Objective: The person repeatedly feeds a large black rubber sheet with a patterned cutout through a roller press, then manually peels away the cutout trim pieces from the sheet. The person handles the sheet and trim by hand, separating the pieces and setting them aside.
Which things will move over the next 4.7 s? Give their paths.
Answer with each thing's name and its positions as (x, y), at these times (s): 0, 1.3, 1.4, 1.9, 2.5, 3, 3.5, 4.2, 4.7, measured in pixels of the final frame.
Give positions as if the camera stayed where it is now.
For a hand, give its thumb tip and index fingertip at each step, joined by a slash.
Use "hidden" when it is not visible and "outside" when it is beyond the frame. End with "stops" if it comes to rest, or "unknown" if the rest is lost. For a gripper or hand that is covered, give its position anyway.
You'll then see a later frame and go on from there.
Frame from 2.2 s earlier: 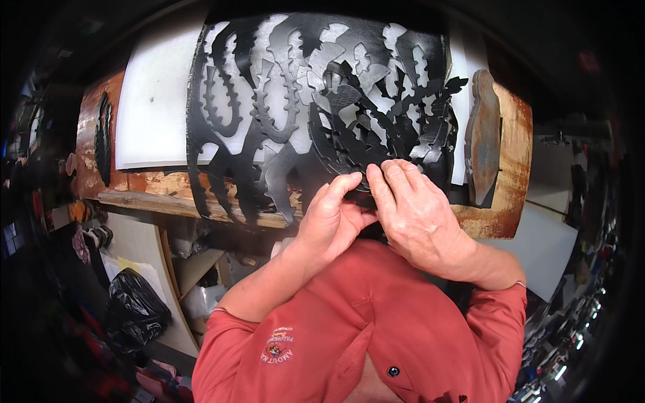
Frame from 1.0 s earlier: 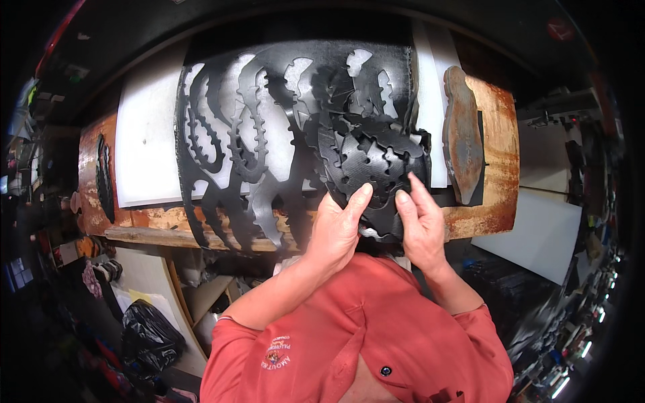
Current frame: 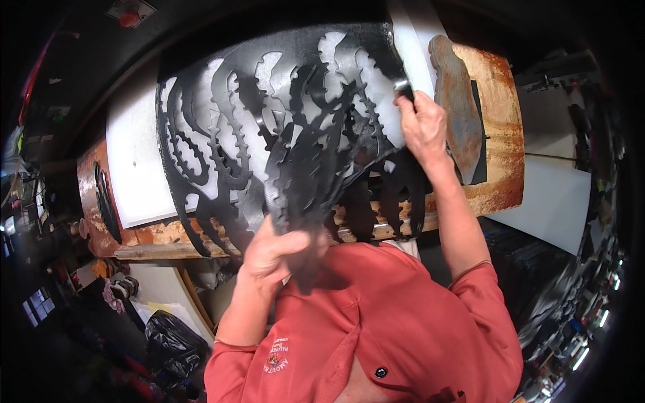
large black rubber sheet: (282, 126) (324, 117) (325, 114) (351, 107) (307, 123) (285, 138) (283, 142) (288, 136) (289, 129)
thick bundle of black rubber cutouts: (307, 181) (76, 203) (87, 204) (115, 196) (108, 203) stops
left hand: (304, 236)/(313, 202) (62, 214)/(57, 201) (78, 212)/(73, 200) (114, 215)/(114, 208) (145, 170)/(155, 165) (180, 193)/(174, 207) (187, 229)/(188, 239) (167, 207)/(167, 209) (183, 164)/(175, 163)
right hand: (400, 96)/(399, 99) (433, 94)/(436, 90) (438, 91)/(443, 87) (452, 90)/(465, 89) (417, 94)/(423, 98) (427, 166)/(428, 178) (443, 202)/(447, 196) (459, 142)/(492, 120) (454, 130)/(471, 93)

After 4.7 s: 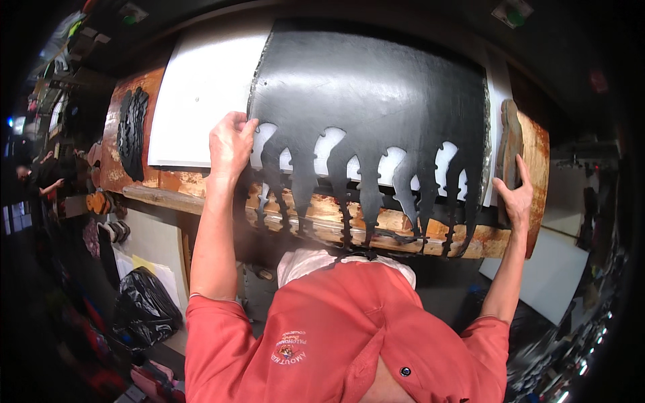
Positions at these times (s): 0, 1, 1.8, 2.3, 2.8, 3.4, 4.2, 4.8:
large black rubber sheet: (368, 131) (368, 152) (368, 152) (368, 152) (368, 152) (367, 162) (369, 156) (361, 151)
metal cutting die: (509, 156) (325, 75) (334, 89) (335, 96) (352, 113) hidden hidden (337, 106)
sliding wooden press table with white cutting board: (307, 141) (307, 141) (307, 141) (307, 141) (327, 163) (330, 164) (331, 165) (299, 143)
left hand: (255, 120)/(243, 117) (276, 76)/(269, 56) (290, 65)/(276, 49) (280, 77)/(273, 59) (331, 208)/(329, 210) (336, 192)/(325, 197) (348, 195)/(346, 197) (299, 156)/(299, 155)
right hand: (498, 180)/(517, 154) (351, 138)/(344, 79) (359, 143)/(378, 92) (356, 147)/(375, 95) (521, 154)/(516, 154) (479, 203)/(476, 208) (457, 225)/(456, 227) (360, 161)/(380, 109)

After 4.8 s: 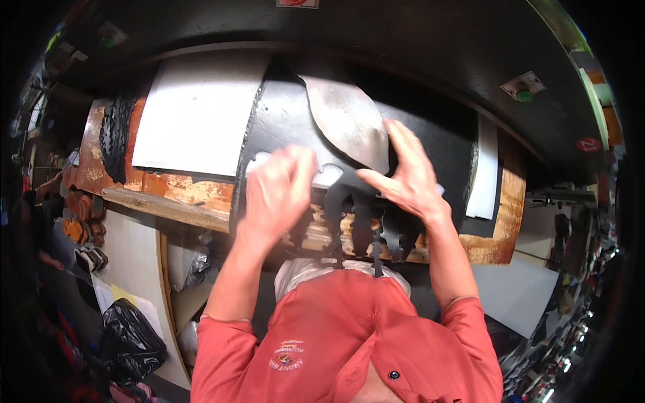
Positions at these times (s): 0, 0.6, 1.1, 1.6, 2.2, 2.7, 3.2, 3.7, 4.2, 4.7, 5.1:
large black rubber sheet: (353, 166) (353, 166) (353, 166) (353, 166) (353, 166) (353, 166) (353, 166) (353, 166) (349, 180) (359, 170) (364, 169)
metal cutting die: (346, 116) (362, 84) (366, 83) (442, 92) (413, 125) (414, 124) (423, 134) hidden hidden hidden hidden
sliding wooden press table with white cutting board: (297, 161) (297, 161) (297, 161) (297, 161) (297, 161) (297, 161) (297, 161) (333, 195) (326, 194) (318, 178) (310, 167)
left hand: (308, 163)/(306, 163) (323, 113)/(304, 91) (325, 118)/(320, 124) (317, 119)/(299, 85) (348, 80)/(350, 60) (341, 80)/(352, 67) (346, 204)/(349, 205) (358, 220)/(356, 222) (365, 213)/(360, 211) (364, 218)/(365, 211) (365, 231)/(367, 225)
right hand: (367, 172)/(389, 122) (375, 142)/(377, 93) (385, 142)/(382, 90) (444, 165)/(456, 106) (432, 177)/(454, 135) (441, 177)/(459, 139) (450, 178)/(470, 155) (522, 166)/(517, 167) (452, 219)/(451, 225) (457, 217)/(454, 222) (467, 226)/(460, 231)

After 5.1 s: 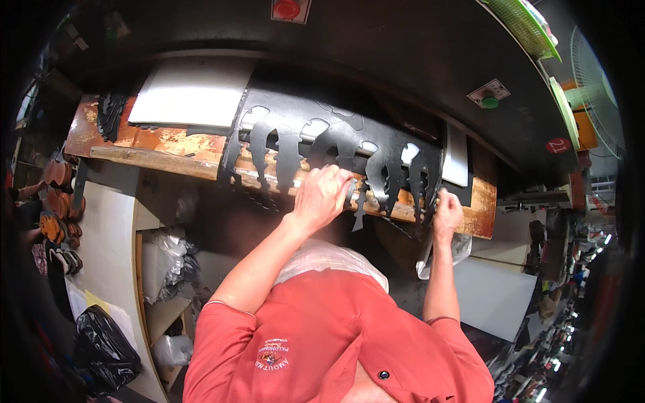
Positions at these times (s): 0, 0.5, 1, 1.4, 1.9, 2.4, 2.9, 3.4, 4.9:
large black rubber sheet: (343, 141) (343, 127) stops
metal cutting die: hidden (375, 88) (385, 75) (425, 73) (445, 118) (481, 115) (487, 140) (470, 136) (470, 136)
left hand: (347, 184)/(348, 178) (333, 92)/(330, 79) (355, 84)/(340, 61) (365, 96)/(347, 66) (295, 117)/(287, 106) (309, 131)/(304, 135) (311, 124)/(325, 132) (328, 145)/(333, 138) (369, 106)/(357, 107)
right hand: (444, 188)/(438, 196) (387, 130)/(398, 92) (407, 116)/(401, 84) (434, 100)/(429, 78) (442, 146)/(456, 126) (477, 134)/(485, 123) (481, 143)/(491, 138) (380, 134)/(383, 115) (376, 102)/(373, 114)

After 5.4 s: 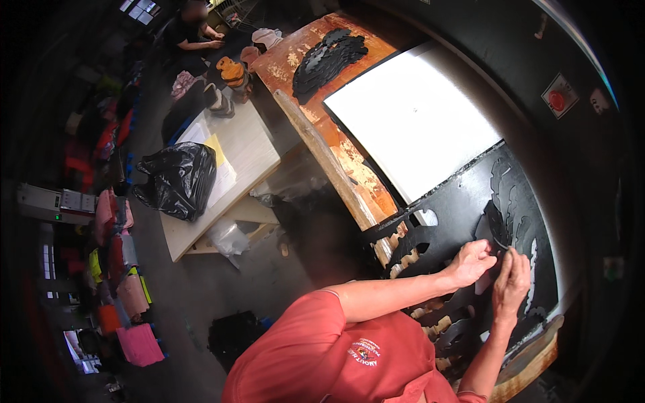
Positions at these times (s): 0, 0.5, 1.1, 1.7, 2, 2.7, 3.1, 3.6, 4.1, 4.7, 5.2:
jagged black rubber trim piece: (498, 224) (510, 225) (602, 312) hidden hidden hidden hidden hidden hidden hidden hidden
bunch of jagged black rubber trim: (536, 279) (536, 279) (536, 279) (536, 288) (532, 288) (555, 298) (554, 303) (552, 303) (552, 299) (547, 289) (574, 351)
left hand: (492, 258)/(488, 260) (488, 249)/(490, 251) (457, 221)/(460, 202) (504, 284)/(495, 269) (505, 278)/(502, 279) (511, 303)/(515, 283) (516, 331)/(527, 304) (513, 318)/(525, 304) (514, 306)/(519, 303) (520, 298)/(517, 301) (515, 289)/(509, 299)
right hand: (510, 256)/(513, 247) (524, 264)/(520, 265) (579, 333)/(578, 331) (511, 316)/(521, 305) (502, 315)/(515, 306) (536, 313)/(525, 322) (531, 314)/(522, 318) (527, 312)/(517, 314) (532, 310)/(525, 306) (513, 308)/(522, 303) unknown

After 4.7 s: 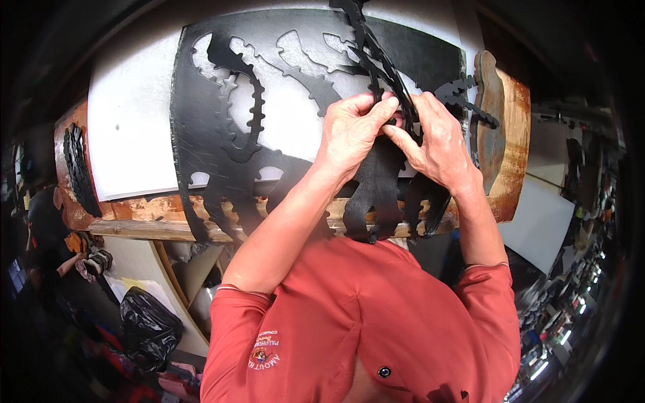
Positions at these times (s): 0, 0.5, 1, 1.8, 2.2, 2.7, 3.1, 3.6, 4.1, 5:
metal cutting die: (490, 119) (490, 119) (490, 119) (490, 119) (490, 119) (490, 119) (490, 119) (490, 119) (490, 119) (485, 101)
small bundle of black rubber cutouts: hidden (358, 80) (343, 101) (187, 217) (180, 236) (138, 267) (38, 273) (65, 197) (72, 188) (64, 198)
bunch of jagged black rubber trim: (388, 71) (551, 102) hidden hidden hidden hidden hidden hidden hidden hidden
left hand: (392, 101)/(396, 105) (377, 99)/(388, 111) (390, 108)/(371, 97) (292, 150)/(309, 142) (285, 165)/(306, 150) (221, 182)/(240, 153) (57, 190)/(60, 170) (72, 176)/(76, 170) (81, 187)/(90, 191) (197, 141)/(177, 121)
right hand: (400, 117)/(406, 100) (586, 92)/(573, 85) unknown

